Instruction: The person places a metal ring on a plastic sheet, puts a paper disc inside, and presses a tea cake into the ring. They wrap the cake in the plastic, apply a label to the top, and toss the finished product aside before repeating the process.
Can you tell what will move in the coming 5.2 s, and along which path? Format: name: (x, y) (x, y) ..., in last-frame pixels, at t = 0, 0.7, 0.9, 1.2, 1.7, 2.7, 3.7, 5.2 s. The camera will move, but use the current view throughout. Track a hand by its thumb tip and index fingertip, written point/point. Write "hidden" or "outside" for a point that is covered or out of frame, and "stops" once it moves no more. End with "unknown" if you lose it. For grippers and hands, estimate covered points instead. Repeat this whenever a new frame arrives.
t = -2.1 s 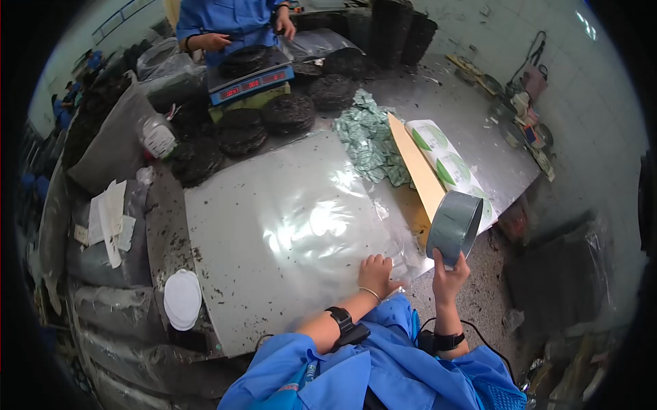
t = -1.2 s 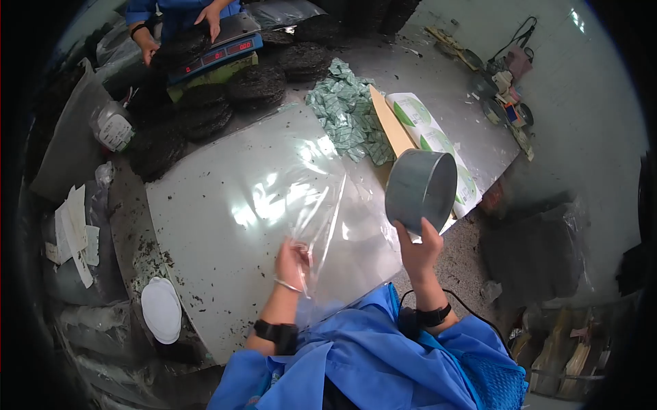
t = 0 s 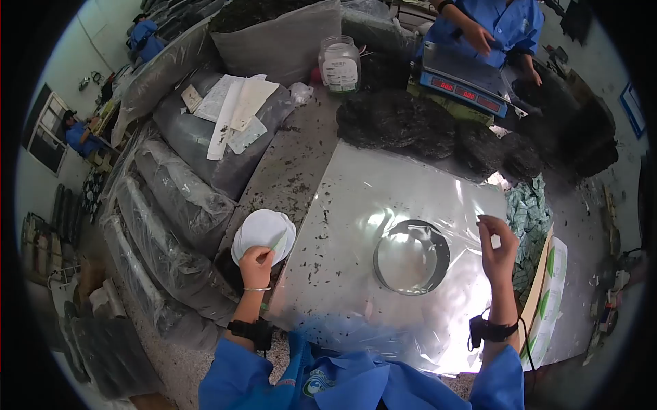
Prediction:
dark round tea cake: (388, 117) (388, 117) (388, 117) (388, 117) (388, 117) (396, 112) (391, 117) (420, 258)
left hand: (271, 253)/(268, 251) (275, 252)/(266, 251) (275, 314)/(273, 281) (217, 371)/(248, 368) (282, 310)/(279, 310) (264, 238)/(253, 229) (271, 251)/(267, 247) (400, 287)/(412, 230)
right hand: (483, 226)/(482, 218) (439, 202)/(437, 196) (478, 376)/(456, 346) outside (488, 379)/(487, 370) (396, 139)/(396, 111) (391, 143)/(389, 114) (416, 288)/(425, 241)

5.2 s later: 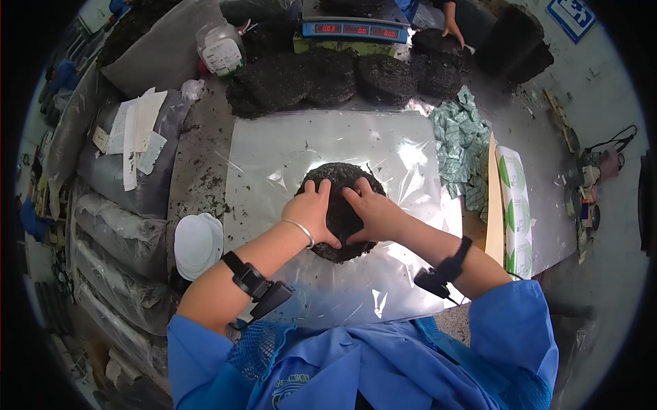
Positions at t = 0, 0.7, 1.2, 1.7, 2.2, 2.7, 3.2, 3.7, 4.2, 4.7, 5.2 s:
clear plastic sheet: (339, 215) (339, 215) (339, 215) (339, 215) (339, 215) (339, 215) (339, 215) (339, 215) (339, 215) (337, 194) (347, 209)
dark round tea cake: (341, 210) (332, 201) (330, 193) hidden hidden hidden hidden hidden hidden hidden hidden
dark round tea cake: (279, 80) (279, 80) (272, 79) (339, 200) (335, 199) (335, 207) (336, 200) (333, 205) (338, 213) stops
left hand: (334, 246)/(326, 183) (327, 193)/(326, 175) (323, 192)/(314, 158) (277, 206)/(282, 173) unknown
right hand: (352, 241)/(344, 190) (351, 188)/(357, 185) (293, 85)/(278, 76) (364, 242)/(346, 227) (362, 228)/(369, 217) (344, 189)/(344, 186) (412, 254)/(423, 256) (391, 244)/(402, 250) (359, 247)/(411, 202) (337, 209)/(331, 188) (343, 224)/(351, 212)

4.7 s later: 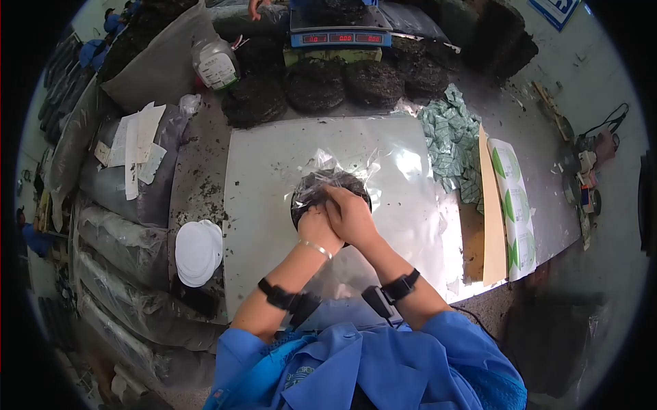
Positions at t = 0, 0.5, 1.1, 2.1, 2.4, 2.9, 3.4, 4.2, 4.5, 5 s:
clear plastic sheet: (332, 195) (340, 202) (334, 208) (331, 209) (332, 212) (333, 212) (333, 213) (332, 211) stops
round green and white label: hidden hidden hidden hidden (524, 203) (524, 203) (517, 198) (344, 189) (364, 175) (321, 192)
left hand: (337, 224)/(330, 216) (323, 213)/(327, 198) (333, 222)/(349, 188) (336, 217)/(346, 190) (331, 223)/(346, 190) (336, 228)/(346, 192) (336, 227)/(343, 190) (348, 229)/(343, 199) (347, 229)/(341, 186) (350, 224)/(348, 199)
right hand: (331, 206)/(324, 187) (337, 220)/(344, 207) (334, 220)/(335, 199) (340, 222)/(340, 218) (512, 248)/(518, 243) (542, 243)/(549, 242) (504, 209)/(505, 202) (370, 229)/(359, 204) (392, 206)/(388, 195) (346, 225)/(342, 184)

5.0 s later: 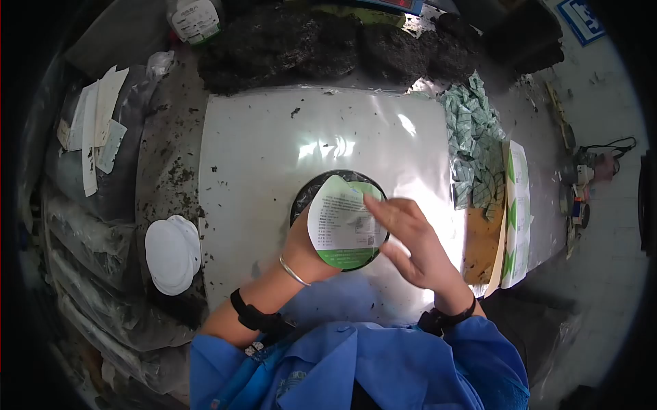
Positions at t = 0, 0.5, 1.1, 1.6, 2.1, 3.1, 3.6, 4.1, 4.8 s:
gray metal ring: (340, 219) (340, 219) (340, 219) (414, 330) (439, 355) (384, 249) (361, 212) stops
clear plastic sheet: (339, 219) (339, 220) (356, 237) (489, 279) hidden hidden hidden hidden hidden
clear plastic sheet: hidden hidden hidden hidden (417, 286) (385, 231) (341, 204) stops
dark round tea cake: (339, 219) (339, 219) (353, 233) (482, 271) hidden hidden hidden hidden hidden
dark round tea cake: hidden hidden hidden hidden hidden hidden (271, 37) (271, 37) (289, 7)
round green and white label: (346, 222) (334, 231) (361, 243) (487, 280) hidden hidden hidden hidden hidden
left hand: (366, 243)/(365, 211) (302, 268)/(310, 252) (452, 346)/(465, 305) (471, 292)/(467, 251) (436, 313)/(434, 305) (432, 228)/(428, 227) (386, 318)/(393, 308) (175, 260)/(173, 260) (151, 268)/(151, 271)
right hand: (370, 258)/(366, 201) (316, 225)/(307, 187) (350, 267)/(343, 244) (396, 341)/(384, 343) (438, 341)/(417, 342) (375, 297)/(358, 281) (428, 255)/(428, 238) (359, 69)/(354, 57) (353, 20)/outside

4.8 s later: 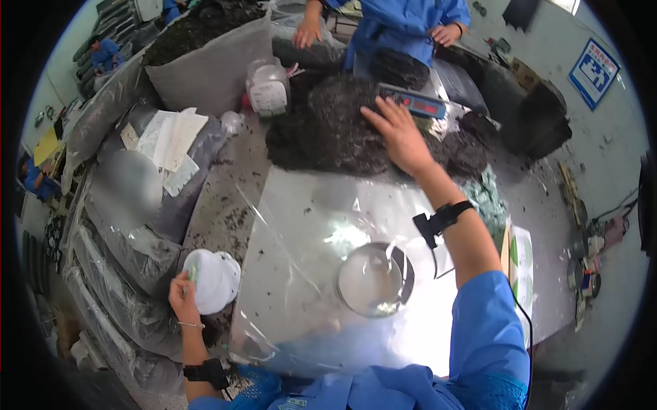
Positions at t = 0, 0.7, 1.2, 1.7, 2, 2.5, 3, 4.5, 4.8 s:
dark round tea cake: (346, 118) (376, 283) (374, 275) (377, 279) (377, 279) hidden hidden hidden hidden
dark round tea cake: hidden (329, 135) (329, 135) (329, 135) (328, 128) (370, 239) (387, 276) (374, 274) (371, 275)
left hand: (189, 283)/(189, 286) (353, 287)/(334, 256) (355, 289)/(366, 248) (379, 272)/(380, 235) (380, 270)/(380, 234) (328, 210)/(326, 190) (355, 372)/(357, 358) (385, 291)/(392, 265) (381, 291)/(387, 268)
right hand: (389, 134)/(365, 110) (394, 319)/(379, 301) (378, 287)/(378, 258) (385, 208)/(385, 198) (337, 151)/(324, 132) (398, 275)/(376, 263) (397, 311)/(384, 296) (398, 252)/(398, 246) (388, 258)/(387, 250)

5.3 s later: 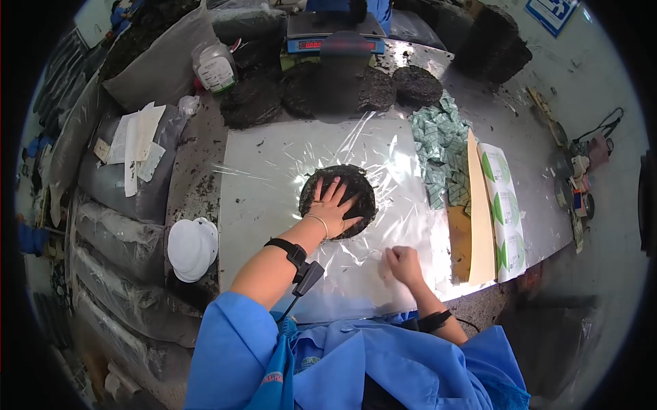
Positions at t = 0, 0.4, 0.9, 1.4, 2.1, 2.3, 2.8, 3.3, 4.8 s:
clear plastic sheet: (334, 210) (334, 210) (334, 210) (334, 210) (329, 207) (335, 209) (340, 234) (335, 234) (320, 227)
dark round tea cake: (338, 202) (336, 206) (338, 213) (342, 220) stops
left hand: (359, 219)/(356, 196) (356, 224)/(352, 202) (360, 233)/(356, 211) (361, 236)/(360, 219) (346, 232)/(341, 224) (334, 264)/(335, 251) (338, 226)/(342, 220) (335, 235)/(341, 216) (346, 232)/(349, 205)
right hand: (387, 254)/(401, 257) (373, 227)/(375, 248) (419, 242)/(421, 265) (474, 229)/(475, 201) (364, 223)/(356, 206) (336, 227)/(332, 213) (339, 230)/(348, 216) (342, 229)/(345, 210) (518, 246)/(520, 245)

